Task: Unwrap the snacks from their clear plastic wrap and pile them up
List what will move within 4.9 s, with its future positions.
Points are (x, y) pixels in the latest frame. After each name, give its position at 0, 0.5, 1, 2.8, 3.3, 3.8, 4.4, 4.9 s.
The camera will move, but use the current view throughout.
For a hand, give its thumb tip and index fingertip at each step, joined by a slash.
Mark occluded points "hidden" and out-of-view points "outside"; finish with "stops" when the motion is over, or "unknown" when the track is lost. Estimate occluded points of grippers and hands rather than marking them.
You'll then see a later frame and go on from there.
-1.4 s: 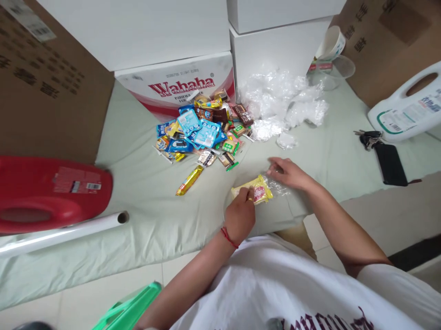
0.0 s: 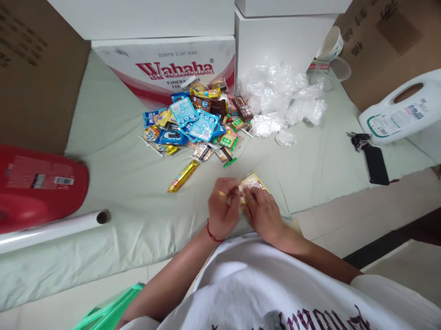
yellow snack packet: (251, 187) (250, 186) (245, 182) (346, 57) (327, 73) stops
clear plastic wrap sheet: (285, 138) (285, 138) (285, 138) (285, 138) (285, 138) (284, 138) (251, 166) (255, 166)
left hand: (243, 193)/(247, 186) (260, 212)/(256, 187) (241, 181)/(242, 176) unknown
right hand: (245, 205)/(241, 190) (274, 200)/(267, 199) (267, 192)/(255, 182) (354, 55)/(353, 54) (355, 56)/(346, 63) (293, 140)/(293, 137) (256, 168)/(258, 168) (266, 171)/(271, 158)

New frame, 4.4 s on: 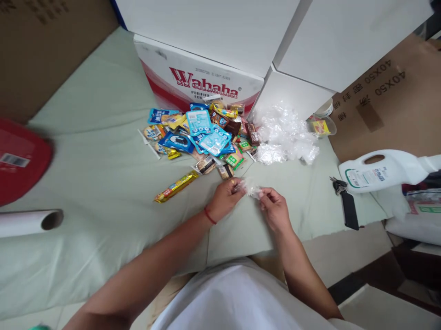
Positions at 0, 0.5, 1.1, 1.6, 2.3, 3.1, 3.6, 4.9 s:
clear plastic wrap sheet: (252, 190) (256, 191) (250, 198) (256, 187) (254, 185) (258, 189) (257, 182) (221, 235)
left hand: (250, 189)/(245, 188) (243, 182)/(236, 188) (249, 192)/(241, 183) (242, 188)/(235, 176) (242, 185)/(238, 186) (229, 170)/(220, 173) (233, 174)/(226, 177) (174, 272)/(174, 294)
right hand: (258, 193)/(258, 193) (265, 198)/(271, 186) (255, 196)/(252, 196) (274, 192)/(275, 192) (265, 192)/(265, 191) (289, 201)/(289, 201) (272, 188)/(283, 180) (219, 182)/(219, 183)

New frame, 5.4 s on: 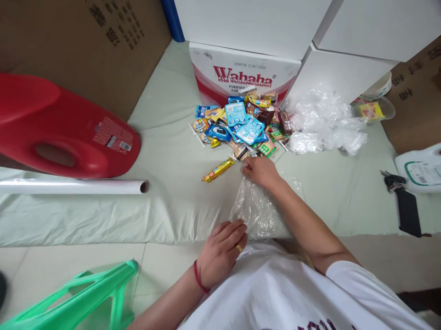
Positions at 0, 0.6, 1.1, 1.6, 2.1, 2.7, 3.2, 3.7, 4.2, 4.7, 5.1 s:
clear plastic wrap sheet: (263, 207) (265, 199) (263, 202) (266, 196) (273, 200) (272, 199) (280, 203) (268, 210) stops
dark blue cookie packets: (218, 132) (218, 132) (218, 132) (218, 132) (218, 132) (218, 132) (218, 132) (218, 132) (218, 132) (218, 132) (227, 126)
light blue snack pouch: (249, 130) (249, 130) (249, 130) (249, 130) (249, 130) (249, 130) (249, 130) (249, 130) (242, 132) (239, 131) (203, 163)
light blue snack pouch: (236, 114) (236, 114) (236, 114) (236, 114) (236, 114) (236, 114) (236, 114) (236, 114) (236, 114) (226, 115) (220, 157)
left hand: (240, 240)/(248, 240) (242, 211)/(244, 196) (235, 207)/(232, 190) (233, 203)/(228, 190) (237, 206)/(234, 190) (219, 209)/(222, 193) (267, 179)/(268, 175) (266, 182)/(270, 174) (262, 178)/(265, 171) stops
right hand: (244, 169)/(246, 169) (240, 159)/(244, 164) (251, 163)/(246, 158) (260, 239)/(250, 222) (278, 243)/(266, 228) (226, 229)/(223, 207) (228, 242)/(220, 220) (275, 193)/(270, 197) (243, 139)/(248, 121) (250, 128)/(252, 112) (258, 147)/(251, 125)

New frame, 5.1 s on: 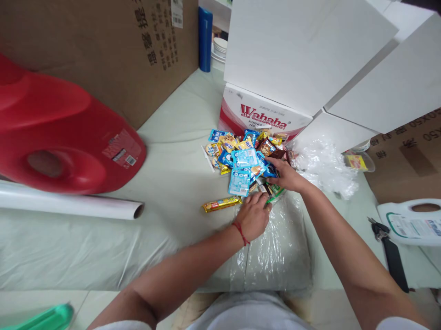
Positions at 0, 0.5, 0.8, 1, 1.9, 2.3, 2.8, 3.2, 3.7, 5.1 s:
clear plastic wrap sheet: (271, 247) (271, 248) (271, 250) (272, 250) (267, 256) (265, 253) (271, 244) (271, 248) stops
dark blue cookie packets: (243, 158) (260, 154) (233, 137) (230, 161) (226, 160) (225, 154) (269, 159) (281, 234) (265, 235) (267, 236)
left hand: (269, 213)/(271, 207) (268, 214)/(270, 207) (269, 214)/(271, 207) (269, 214)/(272, 207) (267, 205)/(271, 195) (272, 207)/(278, 191) (268, 212)/(271, 207) (265, 206)/(273, 201) (266, 205)/(268, 202) (245, 225)/(252, 211)
right hand: (268, 180)/(263, 159) (263, 148)/(260, 151) (230, 139)/(231, 142) (236, 168)/(242, 167) (225, 170)/(234, 161) (225, 162)/(231, 154) (260, 173)/(262, 152) (286, 241)/(274, 223) (272, 245)/(268, 224) (271, 246)/(266, 219)

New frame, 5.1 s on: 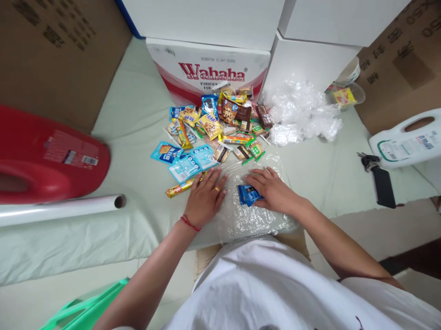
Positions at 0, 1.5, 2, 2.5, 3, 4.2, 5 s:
clear plastic wrap sheet: (255, 204) (243, 182) (247, 181) (245, 178) (244, 182) (238, 180) (241, 187)
dark blue cookie packets: (249, 194) (254, 191) (258, 189) (257, 189) (254, 189) (252, 190) (245, 189)
left hand: (224, 190)/(229, 176) (210, 193)/(211, 187) (263, 193)/(260, 180) (256, 193)/(262, 185) (257, 197)/(261, 189) (256, 201)/(259, 197) (225, 181)/(221, 174)
right hand: (253, 201)/(243, 180) (265, 177)/(270, 182) (267, 177)/(269, 181) (243, 158)/(242, 158) (241, 162)/(239, 158) (258, 193)/(247, 190) (248, 205)/(236, 196)

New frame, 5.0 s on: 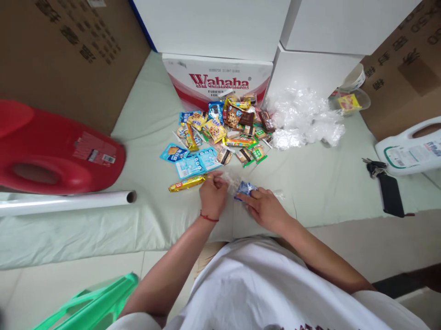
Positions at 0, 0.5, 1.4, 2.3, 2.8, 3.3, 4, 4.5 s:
clear plastic wrap sheet: (241, 188) (241, 191) (258, 193) (243, 185) (239, 186) (255, 191) (282, 177) (376, 123)
dark blue cookie packets: (245, 191) (245, 192) (248, 192) (243, 186) (239, 187) (254, 191) (281, 177) (376, 123)
left hand: (226, 182)/(223, 175) (233, 191)/(230, 185) (248, 200)/(254, 187) (228, 200)/(235, 198) (252, 216)/(253, 191) (248, 180)/(250, 178) (274, 180)/(263, 177) (270, 179)/(271, 180)
right hand: (247, 206)/(236, 197) (250, 205)/(239, 201) (268, 190)/(270, 186) (236, 196)/(232, 187) (252, 224)/(242, 224) (270, 195)/(264, 180) (281, 179)/(280, 173) (378, 119)/(375, 122)

